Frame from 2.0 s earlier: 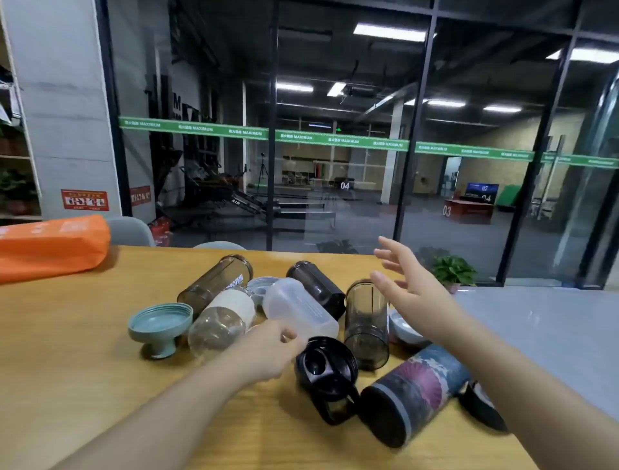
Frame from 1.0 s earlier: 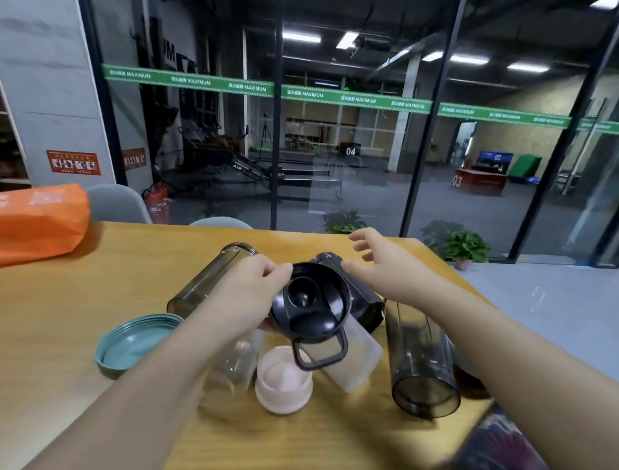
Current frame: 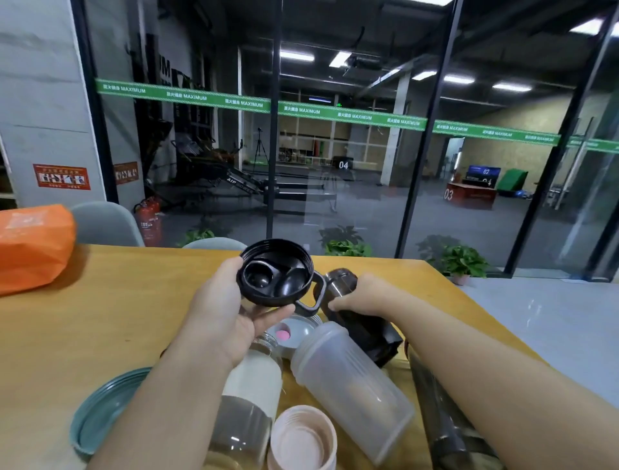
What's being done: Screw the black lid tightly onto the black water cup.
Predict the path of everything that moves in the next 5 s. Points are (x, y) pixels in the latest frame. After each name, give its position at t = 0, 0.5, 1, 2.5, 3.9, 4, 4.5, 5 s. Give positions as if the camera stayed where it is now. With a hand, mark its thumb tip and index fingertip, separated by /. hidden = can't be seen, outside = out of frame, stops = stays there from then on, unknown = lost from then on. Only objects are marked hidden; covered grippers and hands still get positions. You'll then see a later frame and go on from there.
black lid with carry loop: (277, 273) (288, 263) (337, 257) (373, 290) (340, 276) (343, 281) (337, 281) (346, 285)
black sport bottle cup: (363, 320) (380, 256) (452, 298) (438, 298) (420, 288) (431, 288) (437, 291) (439, 302)
left hand: (252, 259)/(273, 262) (263, 242)/(278, 252) (333, 250)/(322, 251) (407, 315)/(362, 248) (387, 324)/(334, 220) (387, 300)/(338, 225) (362, 280)/(340, 235) (388, 295)/(350, 230)
right hand: (326, 306)/(352, 294) (356, 242)/(389, 210) (424, 310)/(445, 223) (436, 348)/(417, 256) (465, 296)/(437, 292) (492, 324)/(447, 278) (508, 374)/(478, 259) (469, 304)/(454, 266)

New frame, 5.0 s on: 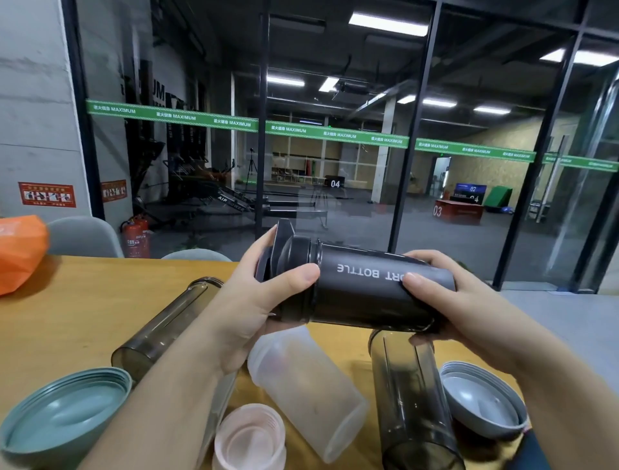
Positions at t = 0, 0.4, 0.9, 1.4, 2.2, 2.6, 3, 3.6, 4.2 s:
black lid with carry loop: (285, 271) (291, 272) (292, 270) (300, 268) (291, 268) (293, 266) (284, 265) (282, 266) (288, 268)
black sport bottle cup: (381, 289) (390, 279) (391, 279) (398, 289) (388, 287) (389, 288) (378, 282) (378, 284) (383, 289)
left hand: (322, 277)/(299, 224) (318, 262)/(313, 240) (322, 275)/(307, 233) (331, 321)/(297, 216) (318, 309)/(299, 234) (321, 309)/(299, 231) (312, 303)/(291, 233) (310, 301)/(296, 241) (313, 303)/(295, 244)
right hand: (401, 285)/(395, 254) (410, 308)/(410, 240) (417, 313)/(415, 244) (440, 305)/(408, 257) (442, 329)/(406, 256) (436, 272)/(393, 289) (419, 270)/(402, 256) (445, 287)/(408, 298) (429, 265)/(400, 287)

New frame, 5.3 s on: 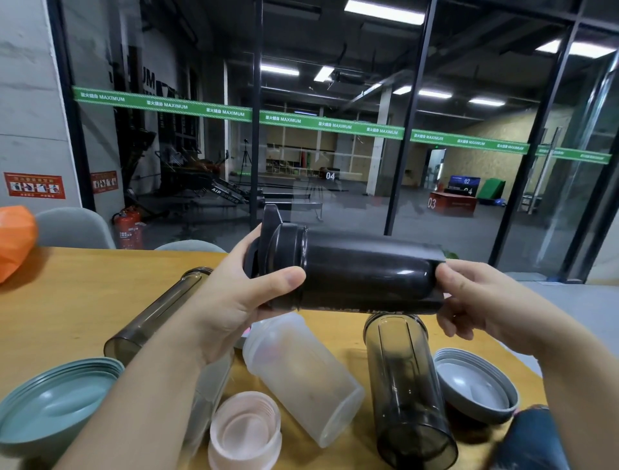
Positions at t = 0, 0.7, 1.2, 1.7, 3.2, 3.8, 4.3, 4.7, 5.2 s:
black lid with carry loop: (275, 256) (273, 258) (275, 256) (281, 254) (283, 255) (272, 262) (278, 253) (282, 253) (289, 259)
left hand: (301, 285)/(291, 233) (299, 273)/(299, 239) (298, 276)/(299, 239) (305, 281)/(299, 229) (310, 286)/(293, 225) (295, 258)/(297, 254) (307, 277)/(296, 225) (319, 270)/(290, 216) (325, 239)/(320, 257)
right hand: (441, 275)/(407, 294) (433, 317)/(408, 229) (443, 288)/(404, 257) (426, 258)/(400, 309) (433, 256)/(398, 317) (434, 301)/(408, 242) (433, 249)/(415, 295) (432, 238)/(407, 300) (383, 319)/(389, 220)

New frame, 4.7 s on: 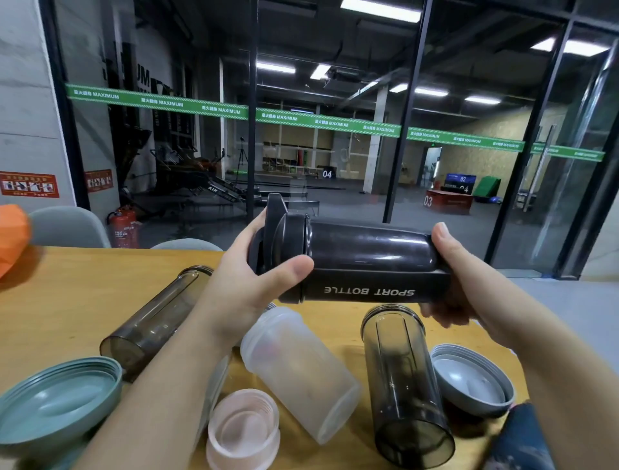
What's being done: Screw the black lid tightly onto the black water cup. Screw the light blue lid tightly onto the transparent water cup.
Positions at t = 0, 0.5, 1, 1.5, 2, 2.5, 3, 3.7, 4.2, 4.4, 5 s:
black lid with carry loop: (279, 250) (286, 257) (286, 272) (285, 243) (307, 261) (318, 210) (337, 231) (325, 239) stops
black sport bottle cup: (375, 261) (371, 266) (371, 286) hidden hidden hidden (315, 283) (311, 305) stops
left hand: (316, 267)/(287, 214) (322, 236)/(317, 255) (327, 245)/(304, 267) (340, 256)/(284, 198) (343, 310)/(313, 192) (304, 290)/(269, 213) (266, 300)/(257, 264) (253, 292)/(255, 269) (242, 275)/(245, 255) (232, 263)/(246, 252) (122, 362)/(127, 324)
right hand: (428, 234)/(404, 296) (380, 316)/(386, 217) (373, 339)/(371, 255) (360, 327)/(369, 249) (329, 334)/(334, 229) (323, 267)/(342, 204) (319, 266)/(354, 250) (309, 269)/(346, 255) (300, 275)/(338, 265) (289, 289)/(335, 262) (262, 370)/(303, 311)

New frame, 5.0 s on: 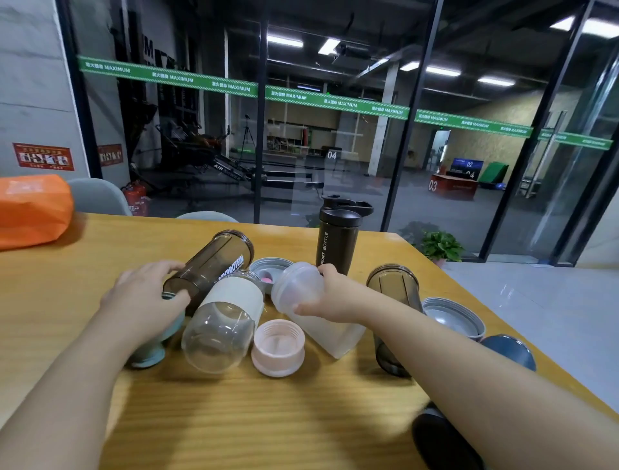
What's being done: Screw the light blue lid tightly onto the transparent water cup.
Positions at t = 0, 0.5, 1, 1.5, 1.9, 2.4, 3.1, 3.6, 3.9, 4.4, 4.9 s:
light blue lid: (155, 336) (154, 326) (182, 258) (274, 203) (296, 203) (317, 198) (332, 200) (334, 193) (331, 190) (343, 186) (339, 194)
frosted transparent cup: (317, 310) (320, 309) (330, 295) (365, 252) (401, 234) (381, 233) (373, 236) (366, 223) (362, 223) (380, 240) (378, 245)
left hand: (185, 295)/(184, 270) (195, 316)/(174, 267) (207, 235)/(186, 195) (245, 176)/(267, 196) (264, 203)/(285, 209) (284, 182)/(309, 190) (336, 195)/(323, 203) (350, 195)/(318, 197) (343, 193)/(331, 205) (345, 202)/(347, 203) (355, 224)/(343, 212)
right hand: (291, 306)/(321, 267) (298, 308)/(328, 268) (306, 289)/(335, 255) (345, 244)/(360, 224) (396, 232)/(394, 210) (376, 239)/(378, 201) (354, 257)/(364, 202) (350, 259)/(358, 195) (349, 261)/(355, 198) (380, 236)/(363, 218) (373, 224)/(358, 234)

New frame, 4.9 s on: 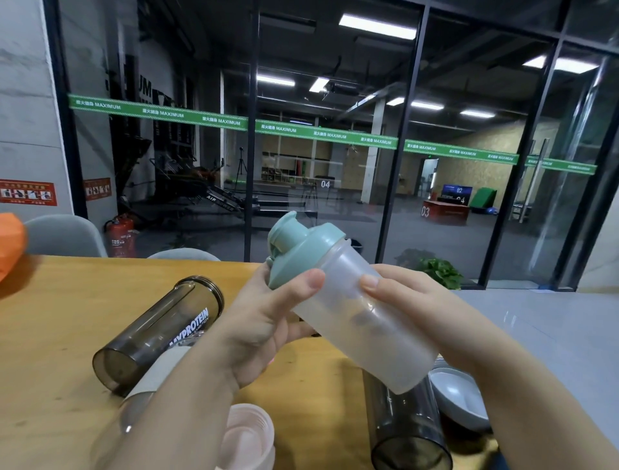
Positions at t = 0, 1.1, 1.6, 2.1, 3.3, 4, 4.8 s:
light blue lid: (301, 250) (261, 241) (254, 243) stops
frosted transparent cup: (365, 316) (337, 274) (329, 269) stops
left hand: (332, 285)/(323, 258) (278, 238)/(292, 234) (272, 237)/(280, 236) (272, 236)/(287, 232) (270, 234)/(287, 233) (263, 234)/(277, 233) (267, 232)/(281, 233)
right hand: (358, 281)/(339, 290) (404, 254)/(361, 304) (359, 323)/(373, 252) (383, 271)/(363, 305) (386, 264)/(367, 298) (356, 320)/(365, 254) (376, 285)/(365, 244)

